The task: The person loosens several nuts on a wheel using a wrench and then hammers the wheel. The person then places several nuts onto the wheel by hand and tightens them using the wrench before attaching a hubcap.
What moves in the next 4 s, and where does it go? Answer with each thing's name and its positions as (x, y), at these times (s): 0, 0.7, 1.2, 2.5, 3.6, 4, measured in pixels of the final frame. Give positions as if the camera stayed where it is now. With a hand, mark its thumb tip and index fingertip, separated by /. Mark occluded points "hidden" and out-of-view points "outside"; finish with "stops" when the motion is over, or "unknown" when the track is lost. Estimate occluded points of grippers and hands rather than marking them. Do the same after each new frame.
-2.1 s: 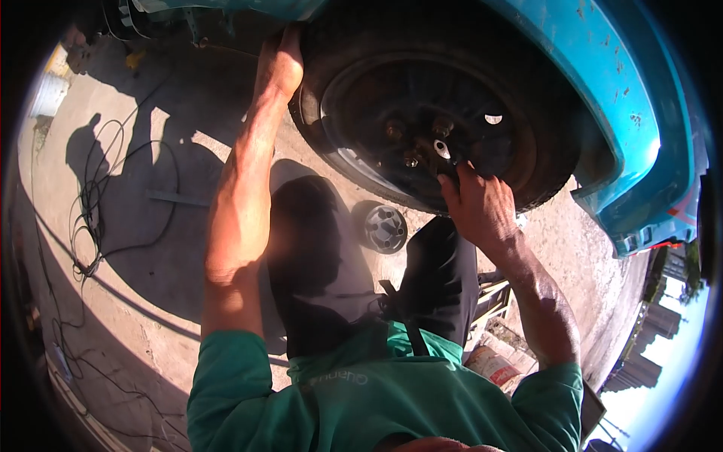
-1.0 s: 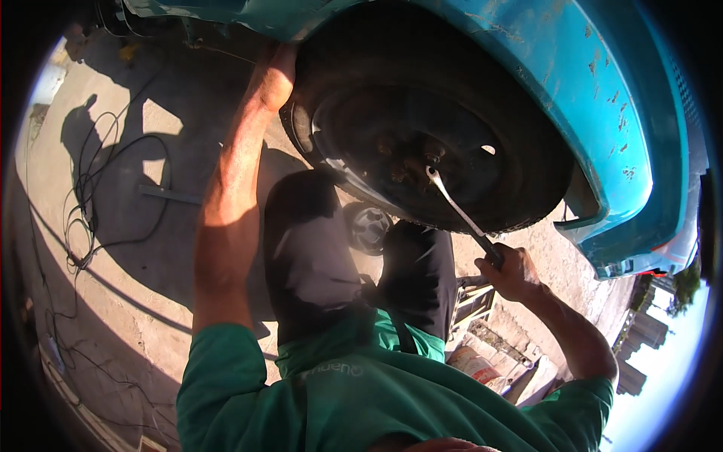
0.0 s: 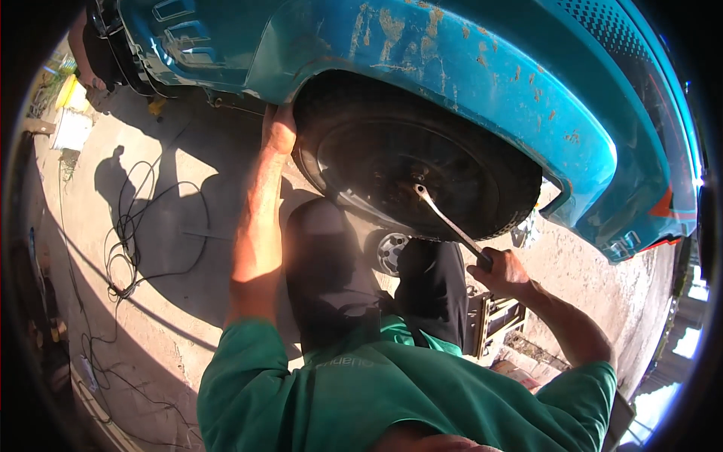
large adjustable wrench: (453, 226) (462, 229) (467, 237) stops
claw hammer with pale handle: (212, 234) (212, 234) (212, 234) (434, 256) (470, 273) (486, 355)
left hand: (291, 88)/(298, 79) (275, 92)/(288, 81) (289, 87)/(302, 85) (418, 271)/(403, 264) (467, 276)/(445, 266) (513, 377)/(496, 324)
right hand: (472, 270)/(483, 268) (514, 231)/(515, 221) (519, 241)/(514, 223) (499, 190)/(494, 162) (512, 200)/(502, 170) (499, 181)/(497, 156)

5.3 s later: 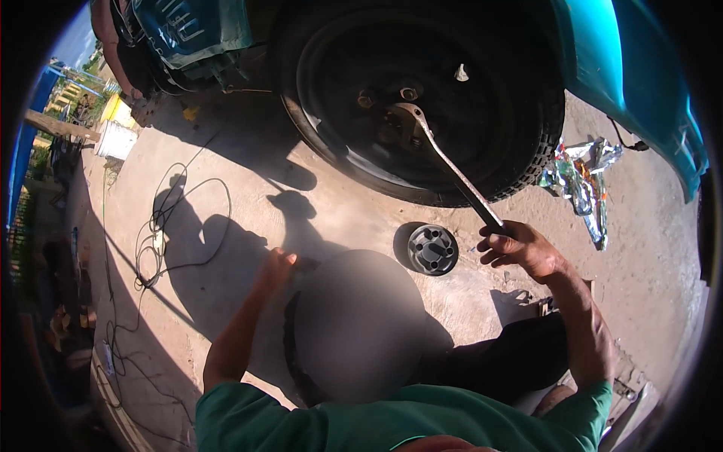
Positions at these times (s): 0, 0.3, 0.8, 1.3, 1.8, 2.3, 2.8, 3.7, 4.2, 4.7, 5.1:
large adjustable wrench: (455, 173) (455, 173) (451, 284) (447, 288) (444, 294) (450, 301) (445, 277) (456, 279) stops
black wheel with tire: (407, 99) (407, 99) (411, 99) (414, 99) (412, 114) (413, 101) stops
thin metal cotter pin: hidden hidden hidden hidden hidden hidden hidden (380, 125) (391, 112) (395, 113) (398, 114)
left hand: (290, 256)/(283, 256) (305, 128)/(295, 128) (311, 130)/(308, 123) (319, 140)/(319, 133) (366, 176)/(376, 182) (354, 220)/(353, 221) (328, 274)/(327, 274) (363, 126)/(372, 114) (378, 101)/(383, 99) (393, 101)/(374, 105) (388, 112)/(394, 104)
right hand: (495, 229)/(489, 236) (489, 237)/(497, 243) (483, 294)/(496, 297) (471, 308)/(488, 311) (472, 318)/(487, 318) (486, 321)/(487, 302) (463, 282)/(465, 269) (471, 237)/(469, 227) stops

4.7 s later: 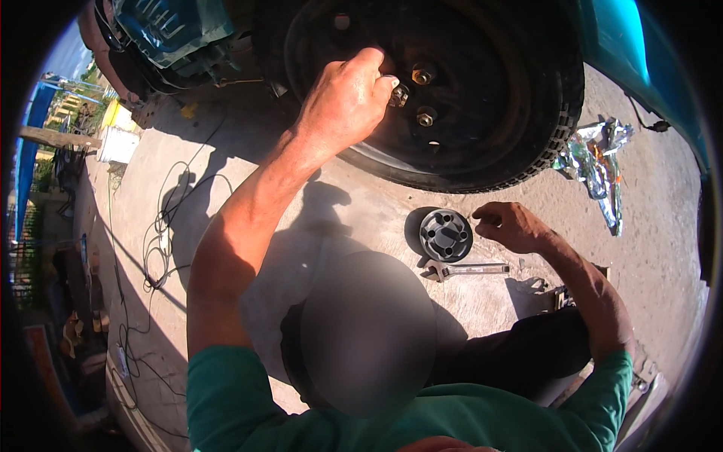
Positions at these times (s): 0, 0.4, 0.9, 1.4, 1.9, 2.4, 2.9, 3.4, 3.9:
claw hammer with pale handle: (322, 251) (322, 251) (322, 251) (322, 251) (322, 251) (322, 251) (322, 251) (327, 249) (352, 234)
thin metal cotter pin: (393, 91) (396, 92) (398, 107) (399, 107) (403, 105) (407, 100) stops
left hand: (389, 78)/(367, 84) (384, 91)/(390, 82) (382, 119)/(390, 86) (389, 126)/(388, 86) (391, 131)/(373, 94) (396, 134)/(376, 97) (332, 242)/(319, 225) (324, 264)/(313, 249) (343, 259)/(337, 238)
right hand: (483, 228)/(480, 218) (481, 226)/(480, 214) (486, 217)/(486, 208) (501, 189)/(505, 185) (531, 179)/(542, 138) (538, 155)/(549, 123) (548, 141)/(561, 120) (554, 147)/(559, 132) (555, 135)/(550, 122)

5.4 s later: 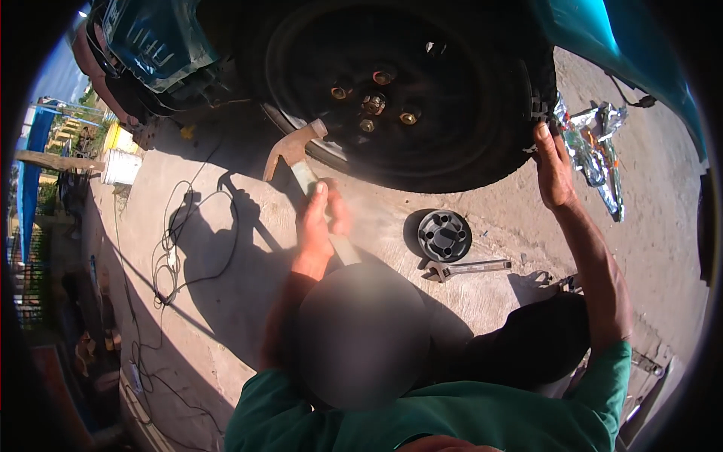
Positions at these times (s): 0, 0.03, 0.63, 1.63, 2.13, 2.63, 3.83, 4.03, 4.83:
claw hammer with pale handle: (306, 181) (317, 176) (334, 173) (314, 175) (322, 184) (349, 209) (381, 177) (352, 146) (350, 156)
left hand: (314, 183)/(334, 182) (324, 180)/(344, 181) (348, 181)/(362, 182) (334, 181)/(338, 186) (340, 189)/(345, 190) (354, 216)/(354, 202) (367, 190)/(363, 168) (362, 171)/(349, 158) (356, 175)/(348, 149)
right hand: (542, 125)/(529, 115) (543, 126)/(529, 116) (542, 125)/(530, 123) (540, 123)/(532, 123) (531, 154)/(541, 176) (385, 120)/(367, 112) (401, 126)/(366, 106) stops

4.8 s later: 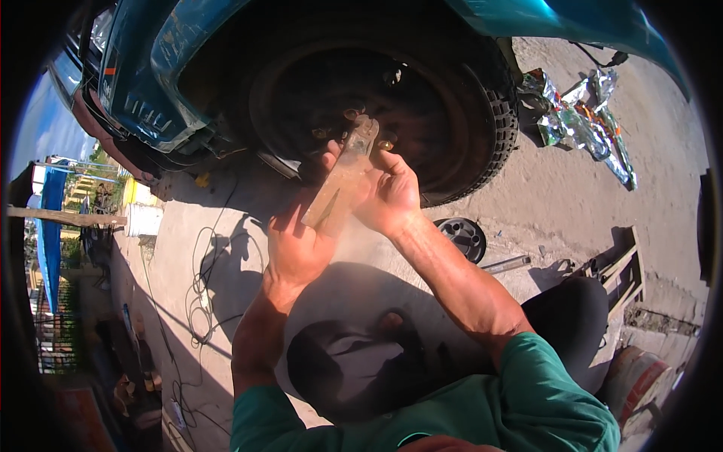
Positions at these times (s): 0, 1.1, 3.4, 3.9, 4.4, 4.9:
claw hammer with pale handle: (333, 192) (312, 218) hidden hidden hidden hidden
black wheel with tire: (361, 115) (361, 115) (392, 101) (377, 105) (374, 107) (368, 108)
left hand: (343, 207)/(333, 184) (325, 243)/(318, 225) (311, 245)/(318, 239) (263, 164)/(286, 147) stops
right hand: (381, 148)/(348, 138) (380, 147)/(342, 145) (510, 127)/(495, 116) (493, 133)/(488, 114) (517, 103)/(486, 104) (510, 97)/(480, 97)

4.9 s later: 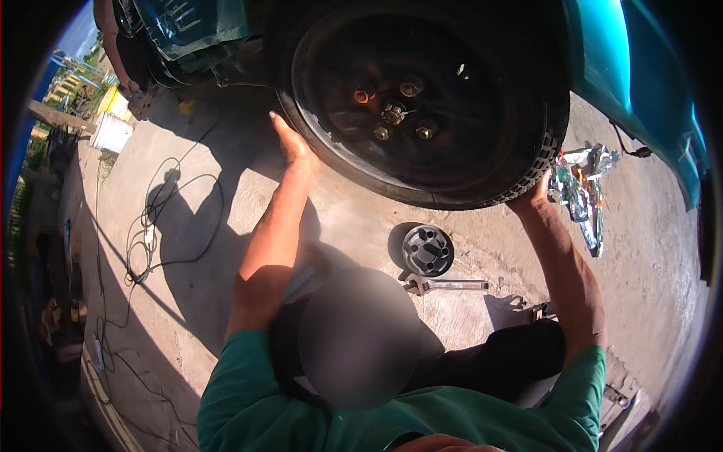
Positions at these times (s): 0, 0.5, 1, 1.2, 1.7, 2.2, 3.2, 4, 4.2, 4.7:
black wheel with tire: (407, 95) (410, 94) (407, 97) (412, 96) (409, 94) (550, 173) stops
left hand: (268, 114)/(296, 103) (270, 116)/(297, 105) (266, 117)/(293, 106) (268, 116)/(295, 104) (264, 111)/(288, 97) (269, 91)/(285, 89) (290, 97)/(304, 99) (264, 166)/(275, 180) (282, 218)/(278, 226) (288, 273)/(281, 275)
right hand: (533, 141)/(506, 129) (533, 140)/(508, 127) (531, 140)/(509, 128) (532, 140)/(508, 128) (527, 141)/(502, 132) (585, 320)/(573, 320) (466, 434)/(457, 436) (522, 366)/(516, 365) (525, 335)/(520, 334) (492, 283)/(497, 283)

